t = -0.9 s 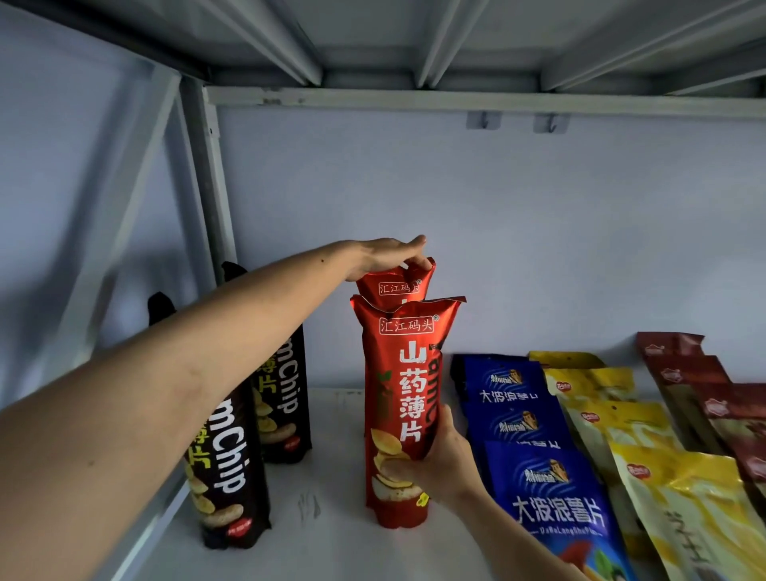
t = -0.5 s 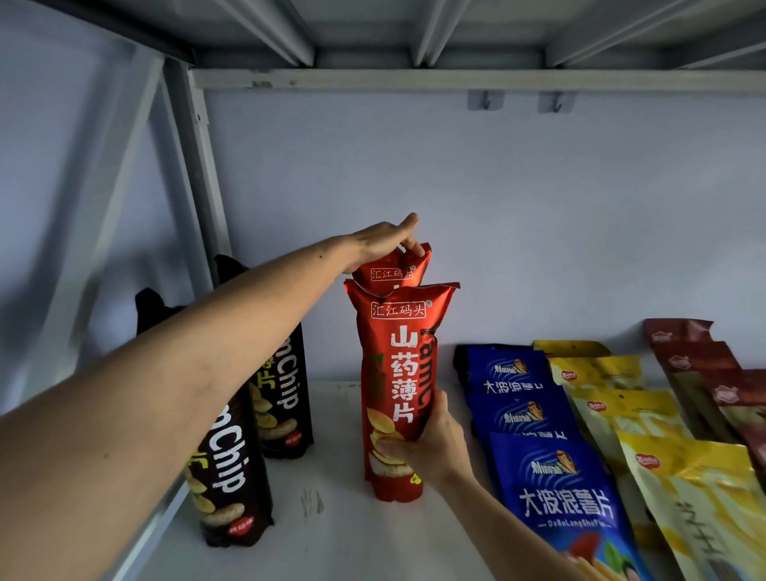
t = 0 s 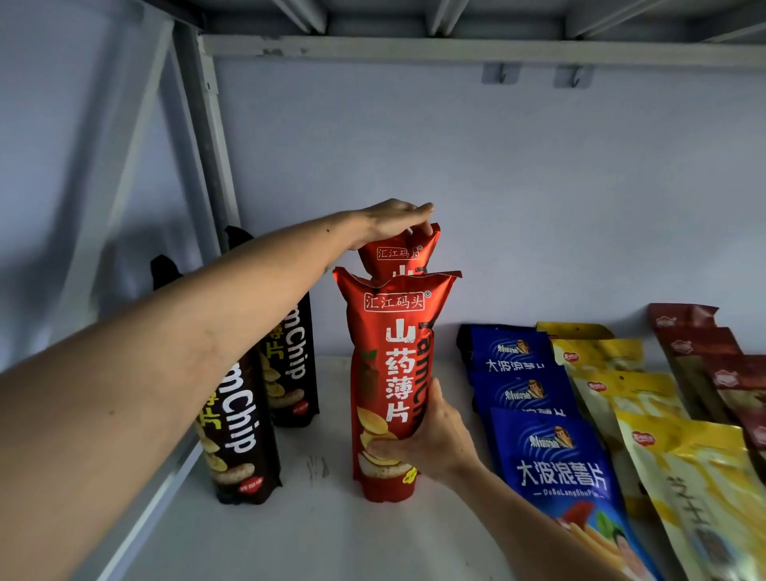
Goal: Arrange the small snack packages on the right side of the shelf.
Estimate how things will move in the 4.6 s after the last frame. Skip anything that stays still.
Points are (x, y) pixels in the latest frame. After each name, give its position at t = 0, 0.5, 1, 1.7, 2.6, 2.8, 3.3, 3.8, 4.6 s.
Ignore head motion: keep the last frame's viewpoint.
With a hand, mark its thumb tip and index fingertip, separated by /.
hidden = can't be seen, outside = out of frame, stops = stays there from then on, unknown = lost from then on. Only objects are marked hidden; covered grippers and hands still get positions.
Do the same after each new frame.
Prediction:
black YamChip bag: (231, 407) (231, 407) (231, 407) (231, 407) (244, 365) (247, 365) (246, 385) (246, 385) hidden
left hand: (433, 206)/(430, 239) (414, 203)/(401, 217) (342, 204)/(334, 204) (284, 409)/(273, 392) (296, 477)/(231, 448) (298, 485)/(230, 452) (402, 540)/(340, 509) outside/(596, 489) outside
right hand: (363, 446)/(404, 380) (377, 457)/(421, 379) (382, 514)/(425, 426) (369, 521)/(426, 455) (366, 472)/(417, 427) (371, 483)/(426, 430) (532, 578)/(559, 516) outside/(722, 525) outside

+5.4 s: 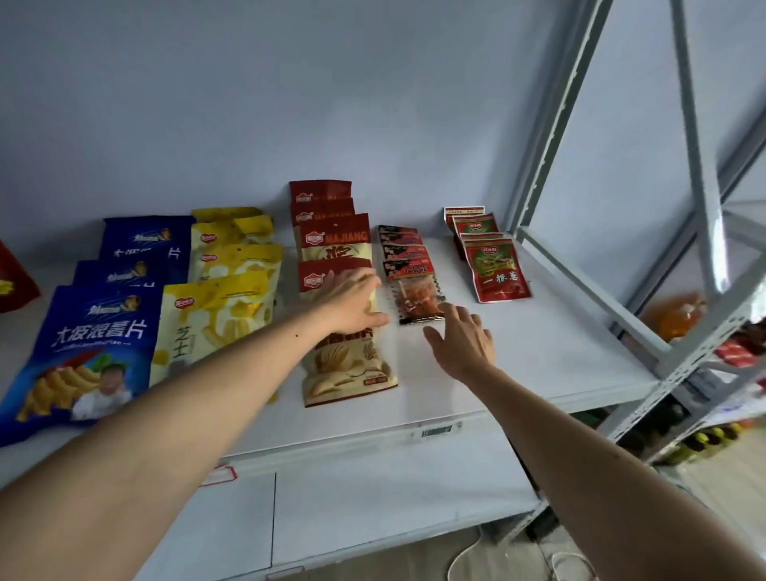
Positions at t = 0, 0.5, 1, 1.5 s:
left hand: (390, 317)/(379, 278) (441, 320)/(438, 288) (442, 328)/(438, 290) (438, 318)/(430, 281)
right hand: (427, 325)/(443, 301) (490, 305)/(490, 282) (497, 309)/(500, 288) (489, 296)/(498, 274)

